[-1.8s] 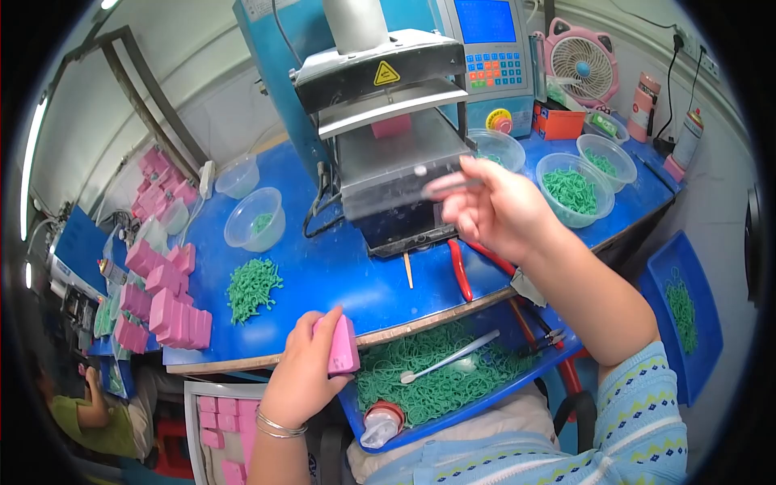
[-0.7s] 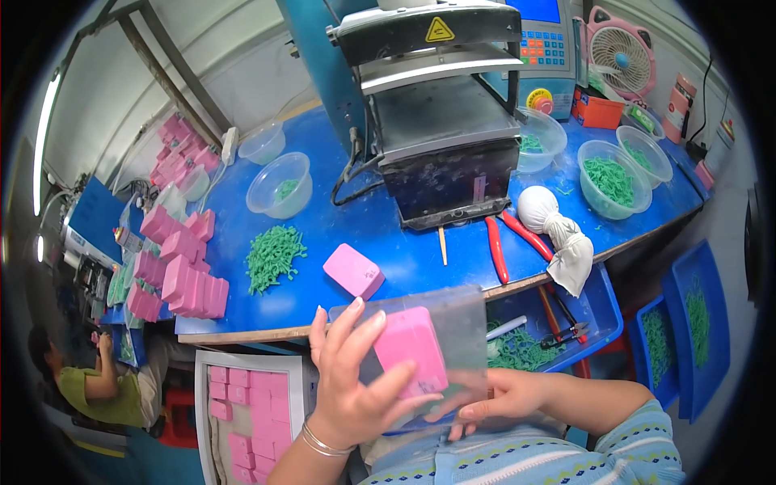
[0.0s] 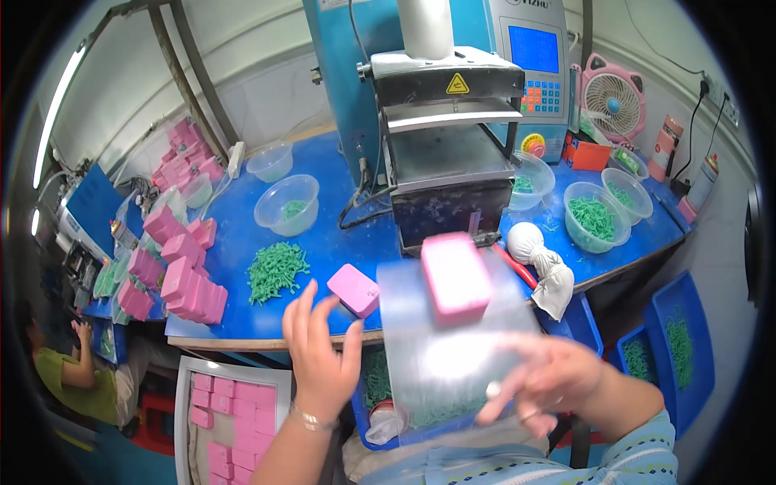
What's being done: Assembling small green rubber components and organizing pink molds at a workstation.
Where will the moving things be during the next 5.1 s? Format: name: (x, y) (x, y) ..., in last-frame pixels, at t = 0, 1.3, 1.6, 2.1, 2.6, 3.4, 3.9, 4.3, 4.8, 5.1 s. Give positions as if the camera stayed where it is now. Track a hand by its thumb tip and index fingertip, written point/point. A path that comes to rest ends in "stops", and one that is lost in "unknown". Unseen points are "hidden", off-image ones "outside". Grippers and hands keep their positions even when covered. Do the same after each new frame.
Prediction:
translucent plastic sheet: (455, 339) (438, 174) (432, 173) (428, 171) (453, 155) stops
pink rubber mold: (354, 290) (355, 294) (353, 293) (361, 291) (293, 375) (222, 464) stops
pink rubber mold: hidden hidden hidden hidden (194, 407) (199, 418) (198, 419) (395, 396) (403, 401) (407, 391)
left hand: (362, 328)/(331, 301) (370, 310)/(329, 281) (361, 307)/(326, 275) (365, 305)/(310, 258) (315, 391)/(275, 365) (217, 430)/(205, 424) (195, 422)/(192, 399) (412, 418)/(402, 384) (428, 422)/(406, 404) (408, 405)/(395, 392)
right hand: (536, 378)/(480, 358) (497, 162)/(488, 200) (488, 162)/(471, 209) (468, 156)/(487, 186) (517, 153)/(532, 186) (529, 157)/(527, 177) (449, 281)/(454, 292) (394, 435)/(392, 405) (412, 413)/(419, 421) (430, 388)/(429, 414)

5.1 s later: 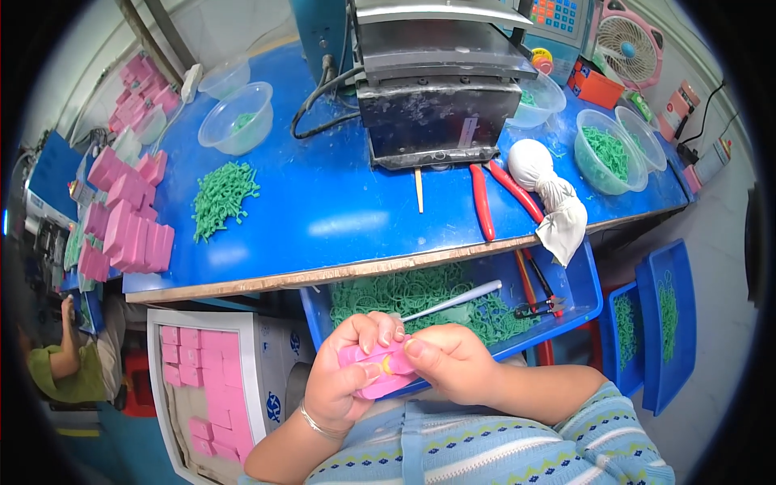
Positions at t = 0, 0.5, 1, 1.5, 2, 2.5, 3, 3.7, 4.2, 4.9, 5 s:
pink rubber mold: (376, 369) (358, 335) (385, 353) (412, 394) (352, 363) (350, 366) (372, 358) (370, 361) (378, 363) (367, 357) (366, 355)
pink and yellow mold insert: (394, 363) (440, 245) (446, 228) stops
small green molded ring: hidden hidden hidden hidden (354, 341) (369, 355) (378, 353) (364, 357) (374, 360) stops
left hand: (381, 372)/(364, 352) (318, 339)/(346, 295) (422, 382)/(372, 337) (402, 412)/(447, 371) (306, 306)/(381, 345) (292, 314)/(372, 311) (350, 327)/(378, 304) (330, 322)/(372, 306) (344, 330)/(378, 302) (340, 352)/(364, 310) (342, 359)/(359, 305)
right hand: (408, 349)/(408, 379) (454, 257)/(431, 279) (377, 358)/(387, 344) (418, 392)/(416, 363) (389, 390)/(396, 348) (390, 339)/(382, 342) (383, 344)/(394, 341) (386, 370)/(372, 350) (399, 374)/(404, 360) (409, 373)/(399, 355) (409, 376)/(399, 357)

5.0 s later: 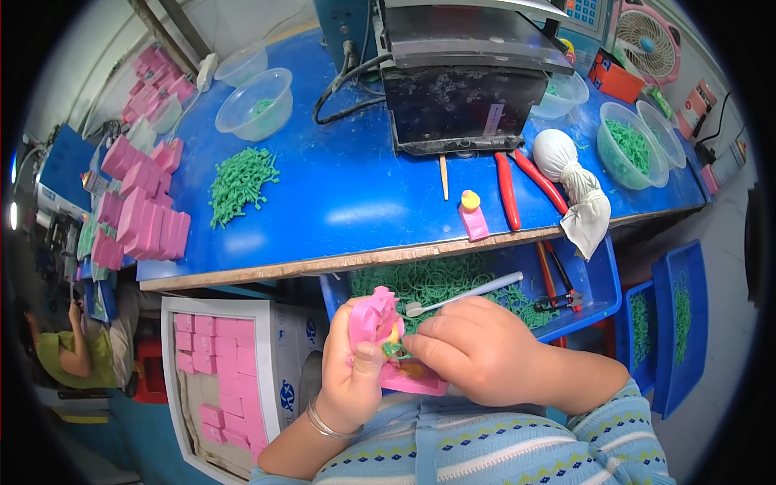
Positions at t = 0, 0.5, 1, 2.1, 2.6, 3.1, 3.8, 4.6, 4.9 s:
pink rubber mold: (388, 344) (351, 209) (358, 207) (358, 207) (358, 207) (358, 207) (435, 295) (389, 341) (381, 352)
small green molded ring: (394, 349) (471, 259) (422, 313) (427, 334) (436, 316) (481, 265) hidden hidden hidden
white cloth powder pouch: (574, 186) (574, 186) (574, 186) (574, 186) (574, 186) (574, 186) (574, 186) (520, 265) (553, 214)
left hand: (364, 348)/(380, 293) (355, 214)/(322, 190) (428, 335)/(433, 322) (415, 336)/(420, 325) (424, 344)/(438, 338) (433, 357)/(426, 345) (425, 326)/(404, 268) (354, 301)/(404, 313) (346, 309)/(407, 320)
right hand: (430, 366)/(420, 347) (471, 285)/(438, 305) (441, 332)/(436, 362) (441, 330)/(438, 326) (455, 308)/(452, 321) (492, 272)/(487, 274) (504, 358)/(509, 277) (524, 305)/(532, 273) (556, 240)/(573, 210)

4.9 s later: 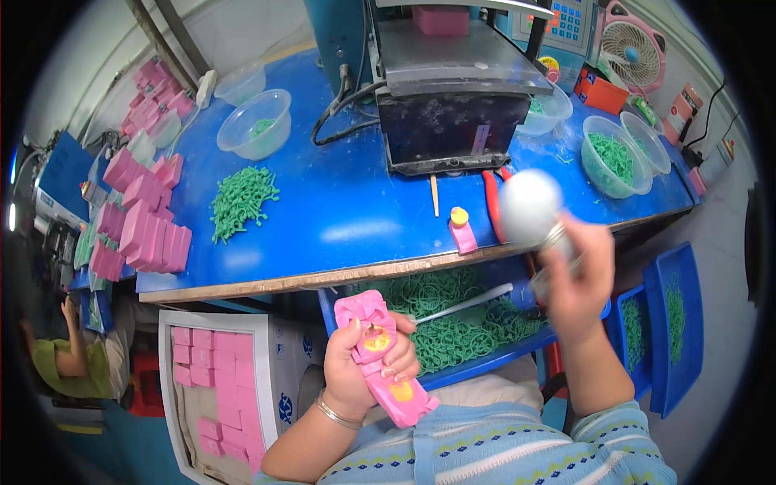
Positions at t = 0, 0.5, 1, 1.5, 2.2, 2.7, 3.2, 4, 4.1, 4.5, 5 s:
pink rubber mold: (382, 355) (412, 350) (418, 345) (424, 359) (427, 344) (415, 374) (432, 354) (424, 337) (422, 337) (422, 344) (422, 317)
pink and yellow mold insert: (462, 230) (462, 230) (429, 304) (416, 346) hidden hidden hidden hidden hidden hidden hidden
white cloth powder pouch: (542, 226) (581, 205) stops
left hand: (347, 318)/(405, 328) (424, 364)/(415, 331) (385, 343)/(400, 305) (397, 354)/(413, 326) (421, 357)/(417, 325) (420, 361)/(411, 338) (414, 353)/(410, 322) (428, 360)/(418, 308) (429, 359)/(417, 312) (423, 370)/(421, 320) (427, 340)/(419, 289)
right hand: (545, 250)/(560, 221) (469, 240)/(485, 221) (460, 311)/(453, 286) (426, 387)/(428, 339) (422, 338)/(426, 319) (411, 384)/(425, 367) (421, 365)/(429, 337) (433, 354)/(443, 324) (431, 354)/(444, 326) (435, 370)/(428, 328) (431, 334)/(445, 293)

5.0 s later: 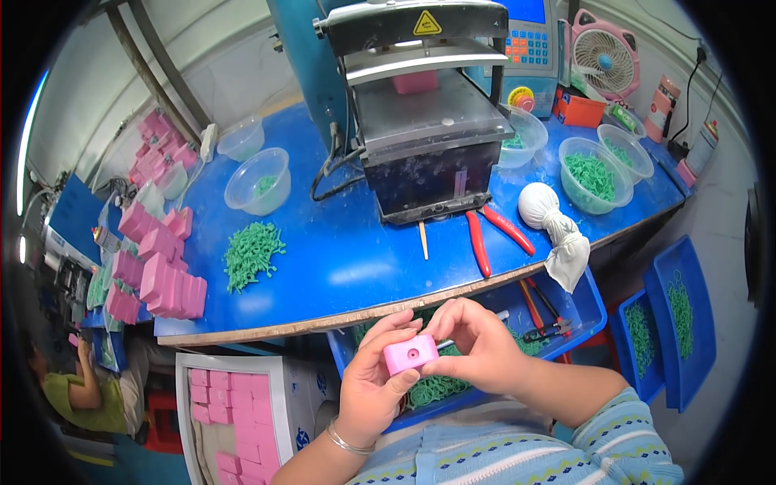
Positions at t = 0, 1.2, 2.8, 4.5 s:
translucent plastic sheet: (430, 119) (400, 372) (441, 114) (434, 104)
pink rubber mold: (415, 82) hidden (349, 266) (232, 463)
pink rubber mold: (411, 354) (368, 275) (416, 81) hidden
left hand: (422, 373)/(411, 329) (389, 306)/(339, 235) (373, 280)/(323, 240) (252, 470)/(222, 453)
right hand: (425, 367)/(435, 331) (464, 403)/(414, 372) (522, 112)/(503, 151) (558, 122)/(546, 125)

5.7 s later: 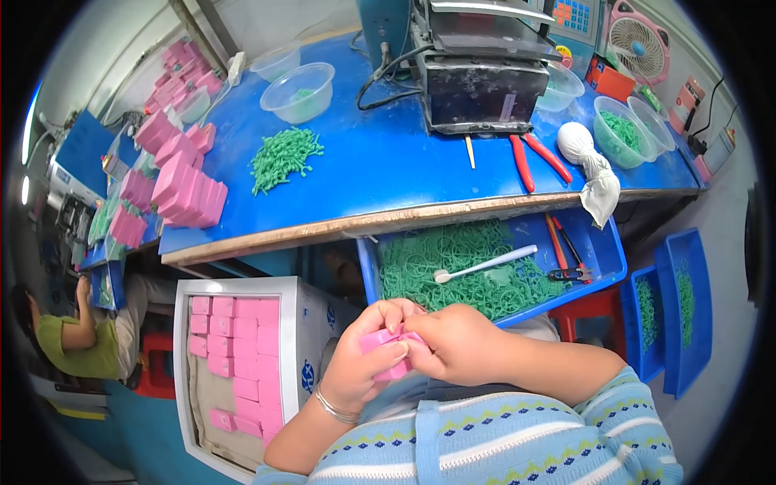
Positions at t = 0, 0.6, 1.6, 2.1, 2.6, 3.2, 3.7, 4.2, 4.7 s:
pink rubber mold: (388, 354) (359, 324) (401, 319) (395, 334) (392, 339) (400, 337) (388, 309) (404, 336) (402, 331)
small green molded ring: hidden hidden (413, 298) (413, 311) (415, 332) (420, 322) (413, 325) (406, 327) (415, 323)
left hand: (409, 349)/(395, 328) (339, 327)/(354, 296) (384, 275)/(436, 276) (361, 269)/(428, 284) (341, 281)/(414, 290) (370, 279)/(416, 286) (439, 321)/(419, 284) (374, 293)/(413, 285) (369, 298)/(405, 280)
right hand: (405, 349)/(414, 339) (457, 179)/(434, 210) (459, 375)/(456, 359) (441, 339)/(434, 296) (431, 332)/(428, 322) (427, 316)/(436, 313) (414, 345)/(424, 327) (429, 339)/(425, 324) (436, 324)/(438, 307)

